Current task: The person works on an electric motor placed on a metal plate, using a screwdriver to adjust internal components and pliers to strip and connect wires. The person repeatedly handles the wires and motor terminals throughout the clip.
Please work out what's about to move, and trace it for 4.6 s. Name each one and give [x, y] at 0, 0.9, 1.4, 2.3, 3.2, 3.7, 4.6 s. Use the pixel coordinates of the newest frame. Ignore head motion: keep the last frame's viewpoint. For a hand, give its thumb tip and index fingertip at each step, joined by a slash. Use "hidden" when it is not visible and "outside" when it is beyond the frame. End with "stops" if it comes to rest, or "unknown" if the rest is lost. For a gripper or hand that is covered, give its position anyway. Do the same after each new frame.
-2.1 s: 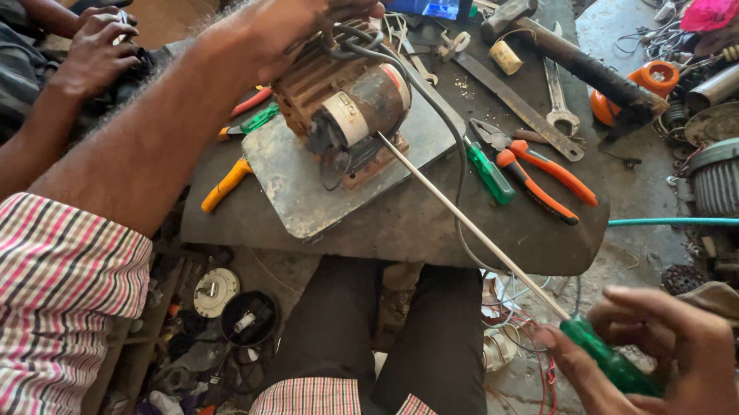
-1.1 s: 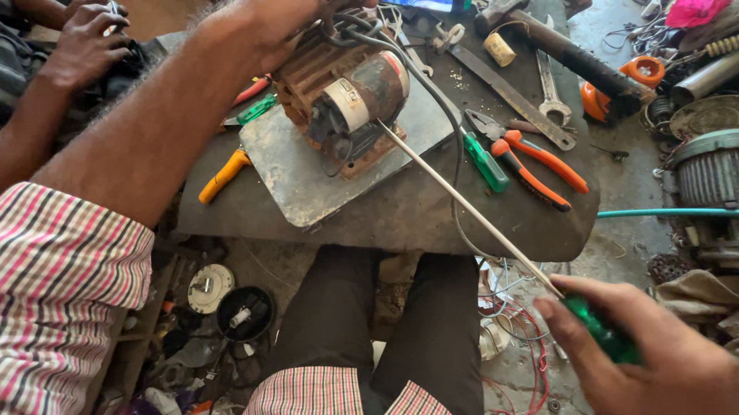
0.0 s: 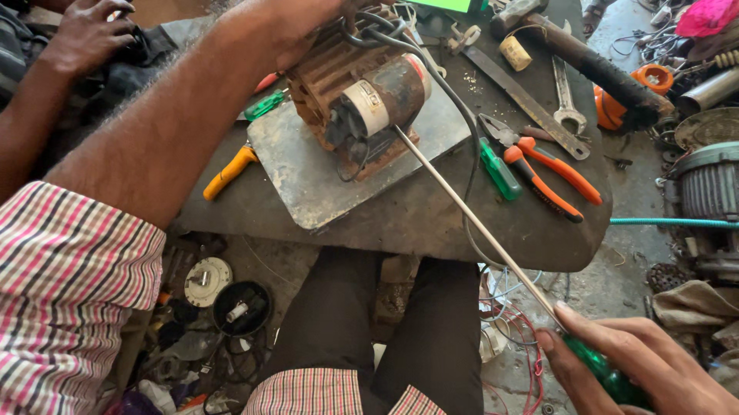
long green-handled screwdriver: [525, 277] [525, 258] [526, 262] [544, 262] [534, 253] [651, 247] [449, 150]
left hand: [357, 17]/[375, 13] outside/[362, 15] outside/[376, 6] outside [358, 199]/[362, 190] [379, 147]/[398, 152] [381, 162]/[394, 166]
right hand: [555, 369]/[547, 330] [552, 323]/[542, 278] [579, 326]/[576, 285] [591, 323]/[596, 290] [567, 327]/[589, 269] [610, 318]/[636, 285] [403, 140]/[411, 138]

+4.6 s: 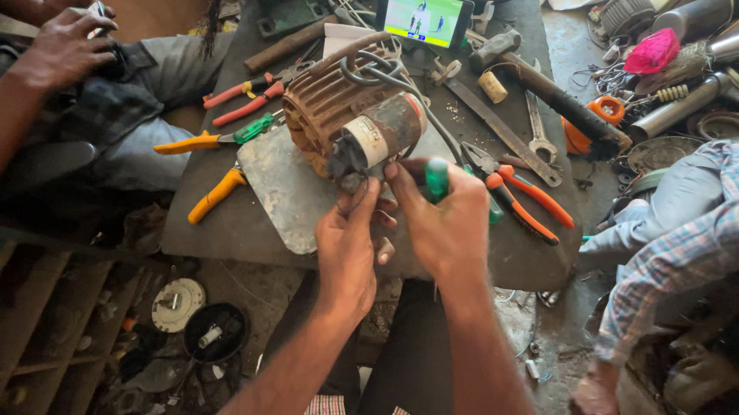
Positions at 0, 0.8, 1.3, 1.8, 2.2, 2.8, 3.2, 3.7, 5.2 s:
long green-handled screwdriver: [436, 179] [510, 344] [514, 337] [513, 341] [515, 341] [520, 345] [522, 348] [534, 347] [569, 140]
small grey metal terminal box cover: [376, 176] [423, 273] [420, 279] [426, 280] [430, 280] [429, 282] [430, 281] [438, 278] [515, 158]
left hand: [371, 187]/[381, 191] [434, 303]/[423, 263] [430, 305]/[427, 273] [434, 306]/[431, 278] [438, 307]/[434, 275] [439, 308]/[433, 279] [440, 307]/[438, 286] [448, 307]/[444, 281] [393, 306]/[411, 305]
right hand: [393, 167]/[399, 165] [455, 291]/[461, 278] [453, 300]/[453, 293] [456, 300]/[455, 294] [459, 301]/[460, 295] [460, 304]/[460, 300] [463, 301]/[463, 292] [474, 297]/[474, 289] [535, 146]/[545, 147]

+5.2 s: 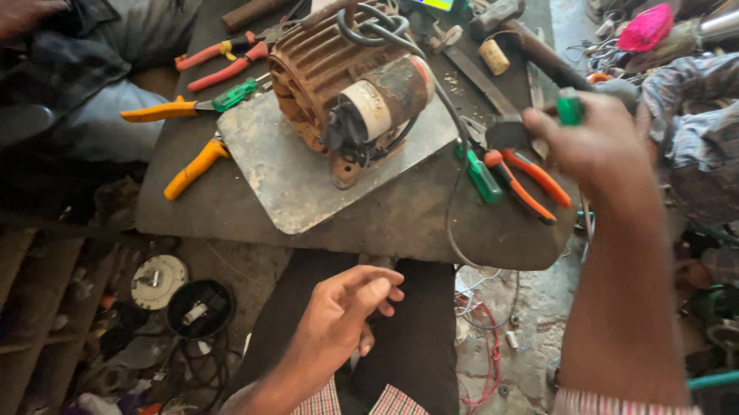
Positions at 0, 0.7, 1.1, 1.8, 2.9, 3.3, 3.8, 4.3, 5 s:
long green-handled screwdriver: [568, 113] [636, 124] [559, 110] hidden [449, 168] stops
small grey metal terminal box cover: [508, 133] [475, 107] stops
thin black motor wires: [360, 156] [360, 156] [360, 156] [360, 156] [360, 156] [359, 170] [363, 164] [346, 171] [354, 196]
left hand: [383, 283]/[400, 283] [337, 216]/[319, 186] [326, 161]/[311, 162] [326, 224]/[314, 202] [330, 217]/[325, 201] [341, 162]/[341, 160] [349, 161]/[353, 165] [321, 188]/[324, 180] [277, 222]/[281, 207]
right hand: [529, 121]/[539, 123] [585, 96]/[614, 110] [643, 115]/[639, 121] [432, 167]/[446, 157] [385, 153]/[382, 144] [400, 155]/[402, 164] [400, 165]/[404, 172] [432, 153]/[442, 133] [412, 141]/[420, 125]

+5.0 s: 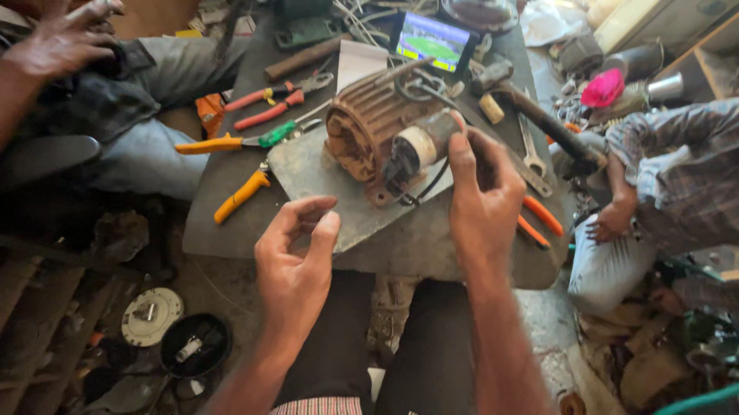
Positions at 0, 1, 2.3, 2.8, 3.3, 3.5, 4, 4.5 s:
thin black motor wires: [402, 194] [381, 171] [383, 158] [371, 164] [381, 159] [383, 164] stops
left hand: [331, 217]/[331, 204] [383, 203]/[376, 198] [373, 185]/[366, 172] [369, 191]/[361, 178] [367, 179]/[369, 175] [371, 170]/[382, 186] [377, 177]/[376, 174] [372, 172]/[383, 184]
right hand: [458, 142]/[459, 129] [402, 179]/[408, 159] [398, 164]/[407, 142] [386, 157]/[393, 140] [403, 168]/[410, 156] [397, 182]/[405, 172] [395, 179]/[419, 148] [404, 185]/[408, 179]

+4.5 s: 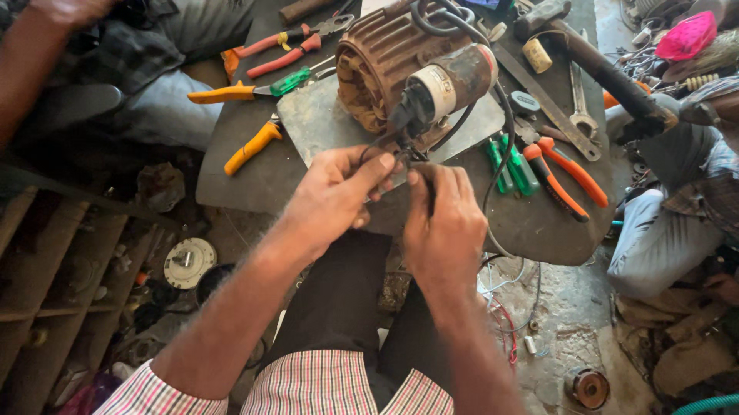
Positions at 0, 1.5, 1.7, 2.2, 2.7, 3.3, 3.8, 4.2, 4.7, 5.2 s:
left hand: [387, 159]/[398, 173] [384, 168]/[388, 149] [394, 163]/[398, 152] [387, 178]/[392, 168] [393, 193]/[400, 165] [385, 175]/[397, 180] [390, 182]/[398, 189] [398, 178]/[404, 185] [380, 174]/[379, 175] [382, 179]/[388, 188]
right hand: [419, 175]/[424, 169] [408, 168]/[406, 173] [401, 172]/[414, 166] [401, 178]/[407, 175] [411, 180]/[411, 145] [423, 174]/[427, 161] [416, 208]/[421, 196] [418, 256]/[423, 248] [413, 297]/[408, 288] [399, 261]/[403, 251]

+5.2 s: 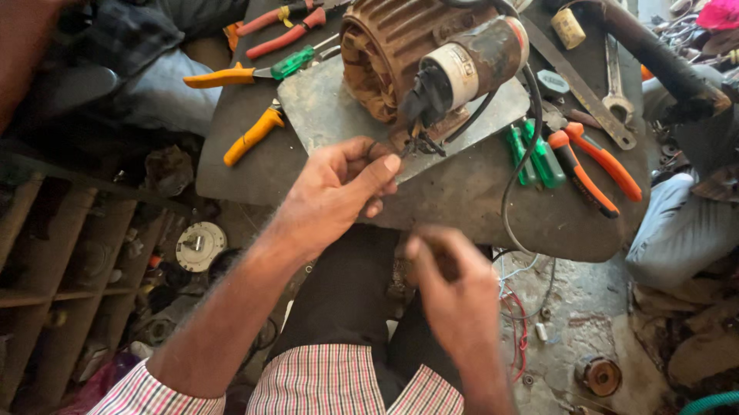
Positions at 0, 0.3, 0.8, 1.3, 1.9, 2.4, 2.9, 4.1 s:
thin black motor wires: [406, 144] [406, 153] [420, 153] [414, 151] [418, 144] [410, 155] [416, 158] [415, 149]
left hand: [391, 162]/[397, 172] [394, 169]/[397, 176] [399, 165]/[406, 172] [407, 175]/[413, 184] [412, 177]/[400, 162] [397, 180]/[388, 170] [396, 177]/[393, 177] [407, 184]/[401, 164]
right hand: [409, 250]/[413, 238] [417, 152]/[410, 160] [441, 174]/[440, 179] [423, 165]/[425, 165] [412, 155]/[415, 150] [447, 155]/[444, 153] [439, 168]/[438, 173] [426, 173]/[427, 161]

